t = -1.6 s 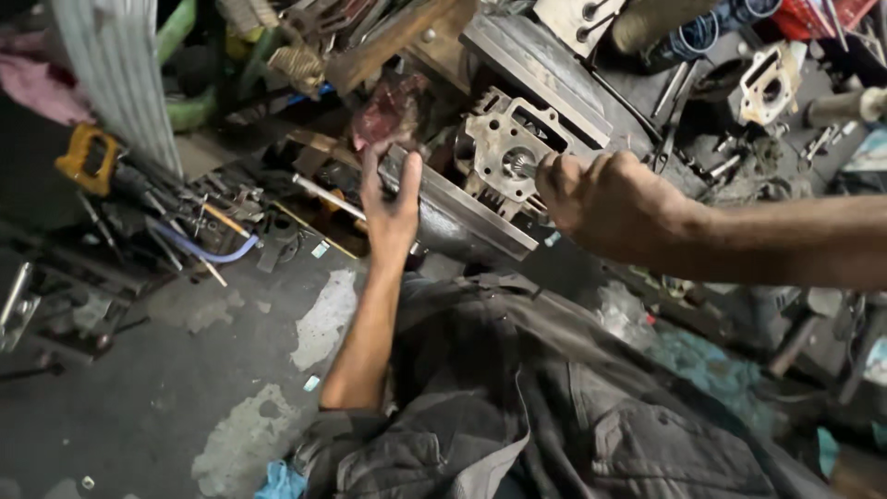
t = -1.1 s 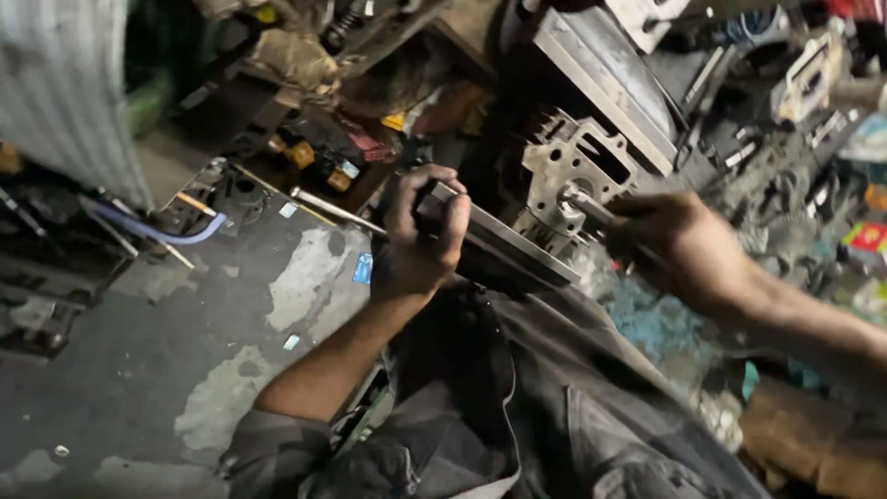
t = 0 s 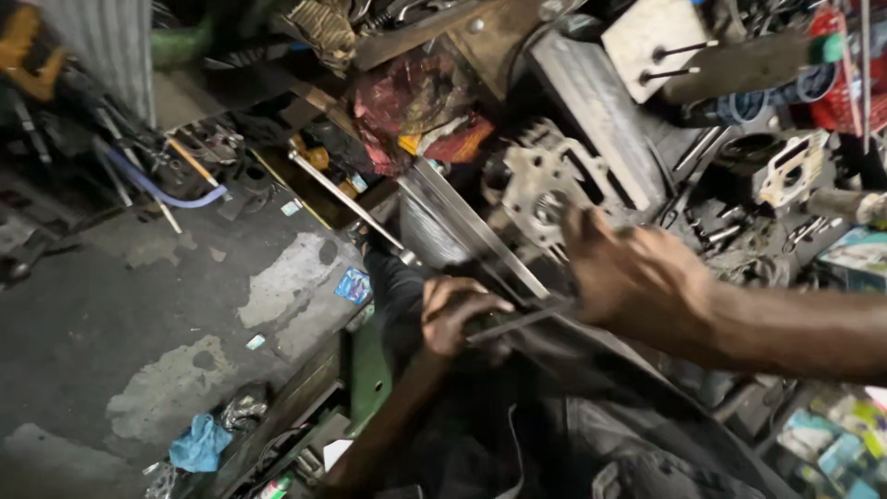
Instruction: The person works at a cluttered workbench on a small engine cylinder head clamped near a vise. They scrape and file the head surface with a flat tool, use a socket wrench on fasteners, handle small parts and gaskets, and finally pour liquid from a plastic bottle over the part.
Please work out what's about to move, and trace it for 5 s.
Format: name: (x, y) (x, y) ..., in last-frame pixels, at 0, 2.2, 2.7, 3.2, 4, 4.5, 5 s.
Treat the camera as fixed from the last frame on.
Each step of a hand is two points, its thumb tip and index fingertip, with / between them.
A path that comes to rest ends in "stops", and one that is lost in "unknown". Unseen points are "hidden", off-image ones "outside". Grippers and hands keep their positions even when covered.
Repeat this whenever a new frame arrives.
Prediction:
T-handle valve seat cutter: (568, 236) (616, 244) hidden hidden (579, 213) (611, 221) (592, 199)
left hand: (514, 338)/(501, 301) (643, 273)/(570, 270) (531, 336)/(527, 309) (739, 188)/(726, 162) (436, 246)/(420, 223) (458, 173)/(422, 131) (594, 273)/(593, 254)
right hand: (592, 270)/(562, 233) (775, 259)/(832, 199) (629, 296)/(618, 252) (637, 257)/(627, 227) (599, 263)/(595, 215) (618, 224)/(583, 218) (706, 221)/(755, 159)

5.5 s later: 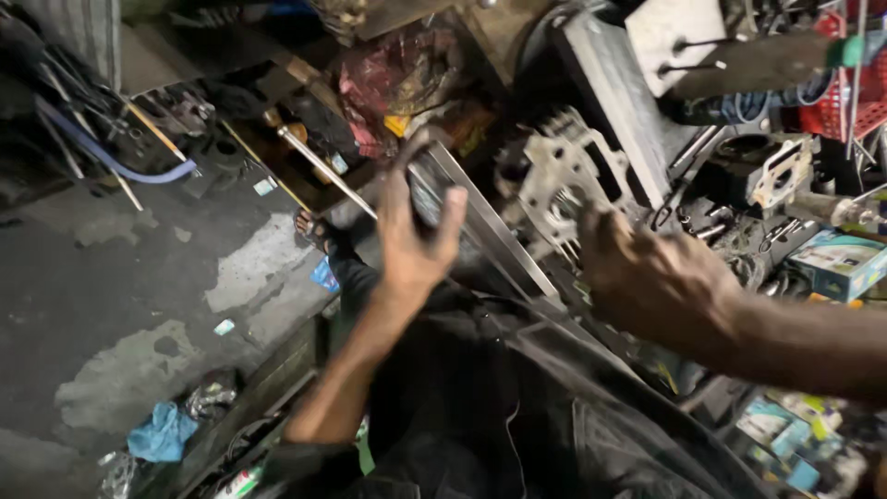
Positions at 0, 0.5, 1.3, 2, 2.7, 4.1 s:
T-handle valve seat cutter: (585, 219) (611, 232) (593, 225) (622, 258) (569, 216) (562, 198)
left hand: (449, 177)/(411, 129) (448, 176)/(420, 138) (452, 186)/(427, 141) (459, 192)/(435, 144) (430, 169)/(409, 124) (399, 141)/(399, 121)
right hand: (610, 246)/(578, 195) (635, 229)/(616, 227) (639, 294)/(601, 206) (780, 235)/(787, 198) (749, 263)/(729, 243) (630, 273)/(601, 205)

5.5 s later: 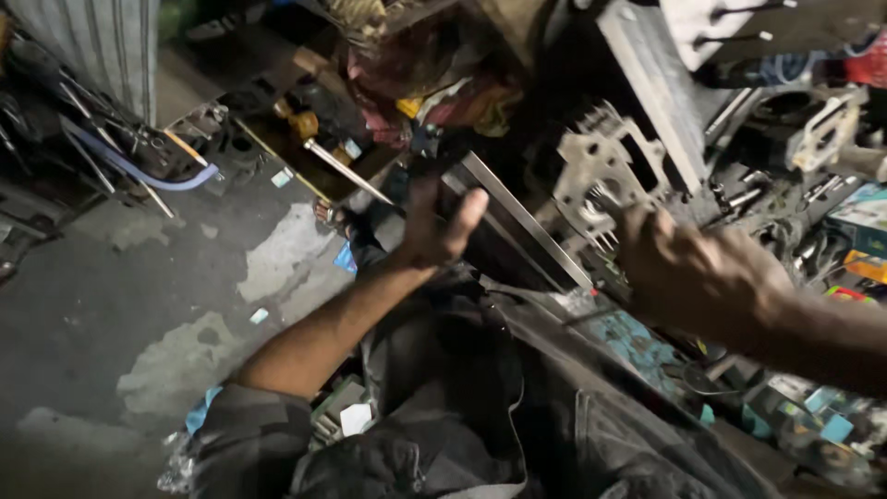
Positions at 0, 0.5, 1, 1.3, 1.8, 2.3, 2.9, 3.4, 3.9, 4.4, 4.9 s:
T-handle valve seat cutter: (617, 215) (648, 233) (632, 220) (651, 237) (620, 210) (656, 235) (625, 230) (667, 246) (625, 229) (658, 241) (631, 217)
left hand: (476, 190)/(467, 173) (469, 176)/(473, 153) (467, 186)/(468, 155) (466, 182)/(466, 149) (471, 190)/(488, 176) (478, 183)/(477, 139) (479, 209)/(491, 188) (465, 187)/(485, 161) (476, 212)/(489, 196) (460, 171)/(469, 136) (474, 195)/(463, 148)
right hand: (656, 263)/(636, 233) (697, 232)/(698, 193) (685, 268)/(666, 237) (759, 257)/(760, 213) (652, 230)/(628, 201) (659, 246)/(663, 219) (647, 301)/(654, 245) (739, 283)/(818, 179) (658, 309)/(657, 253) (704, 321)/(763, 235) (670, 260)/(650, 208)

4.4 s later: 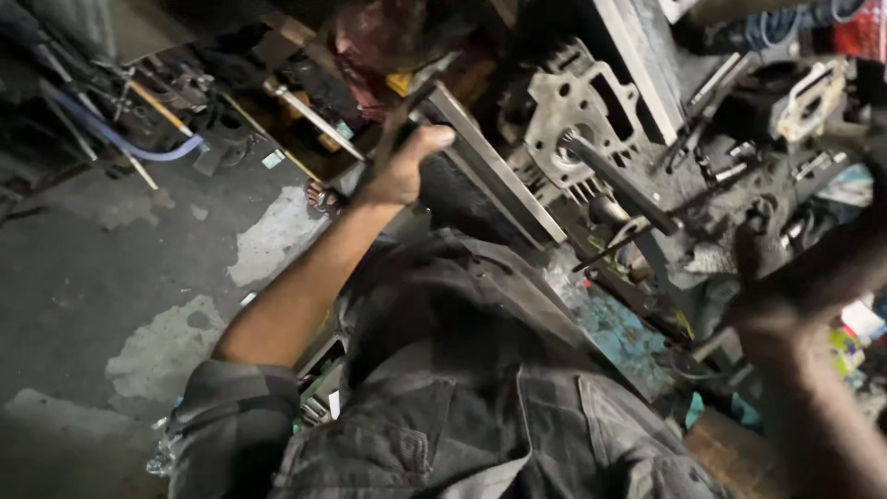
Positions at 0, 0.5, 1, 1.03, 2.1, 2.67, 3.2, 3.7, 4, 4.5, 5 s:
T-handle valve seat cutter: (622, 184) (605, 176) (612, 174) (612, 174) (627, 183) (605, 179) (628, 188) (610, 177) (619, 192) stops
left hand: (437, 132)/(447, 98) (453, 159)/(442, 112) (468, 148)/(465, 106) (466, 147)/(466, 106) (454, 125)/(452, 82) (446, 147)/(456, 134) (438, 128)/(439, 84) (440, 134)/(439, 94) (458, 152)/(467, 139) (436, 128)/(434, 86) (458, 159)/(466, 146)
right hand: (667, 265)/(723, 169) (645, 221)/(625, 167) (625, 201)/(628, 164) (628, 198)/(630, 158) (634, 195)/(636, 150) (632, 235)/(641, 180) (700, 204)/(702, 150) (647, 232)/(634, 172) (627, 248)/(646, 204) (705, 214)/(707, 163) (625, 243)/(641, 212)

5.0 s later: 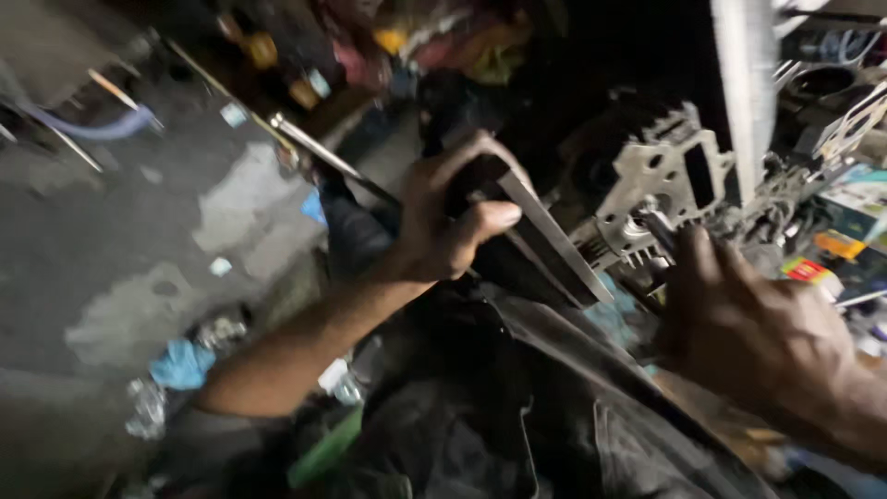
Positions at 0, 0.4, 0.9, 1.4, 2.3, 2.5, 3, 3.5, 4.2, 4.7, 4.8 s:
T-handle valve seat cutter: (665, 236) (704, 277) (645, 220) (699, 273) (675, 248) (716, 294) (653, 237) (693, 252) (671, 248) (692, 220) (691, 220)
left hand: (498, 210)/(505, 188) (488, 167)/(491, 118) (487, 204)/(497, 182) (482, 182)/(502, 164) (487, 193)/(481, 143) (464, 159)/(465, 99) (493, 213)/(503, 187) (442, 119)/(448, 91) (340, 150)/(384, 119) (349, 202)/(356, 152) (358, 206)/(367, 165)
right hand: (665, 295)/(683, 257) (816, 358)/(779, 302) (658, 277)/(672, 217) (745, 290)/(716, 230) (712, 321)/(688, 290) (789, 386)/(814, 284) (670, 294)/(682, 230) (804, 347)/(754, 320) (638, 271)/(650, 246) (679, 209)/(691, 194) (671, 213)/(685, 199)

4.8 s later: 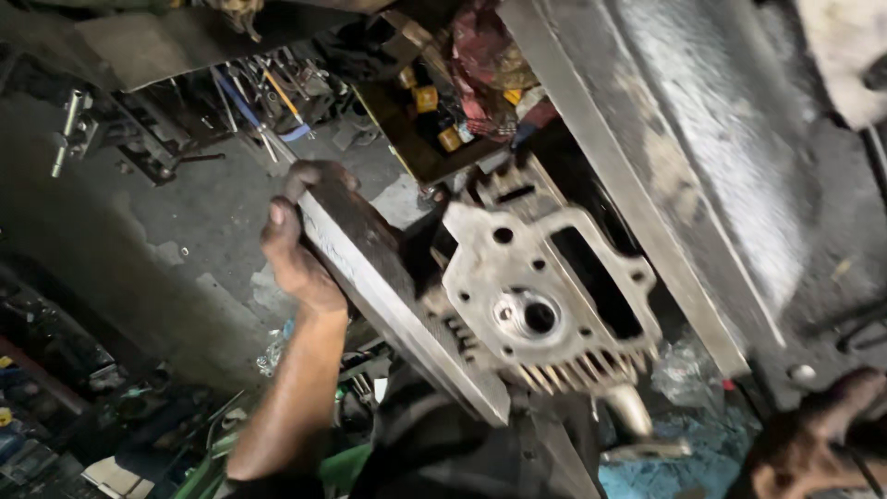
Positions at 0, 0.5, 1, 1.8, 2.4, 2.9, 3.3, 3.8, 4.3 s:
T-handle valve seat cutter: (872, 410) (856, 403) (749, 475) (652, 464) (616, 361) (637, 338) (613, 387) (604, 344) (673, 372)
left hand: (269, 210)/(339, 187) (279, 202)/(333, 152) (298, 157)/(369, 145) (400, 146)/(434, 131) (407, 147)/(440, 126) (424, 212)/(435, 181) (416, 210)/(425, 176) (413, 172)/(453, 164) (440, 211)/(459, 181)
right hand: (834, 385)/(867, 373) (805, 402)/(857, 405) (727, 479)/(753, 488) (623, 445)/(623, 406) (710, 423)/(619, 324) (644, 408)/(670, 347) (699, 418)/(628, 405) (619, 424)/(628, 333) (664, 416)/(718, 351)

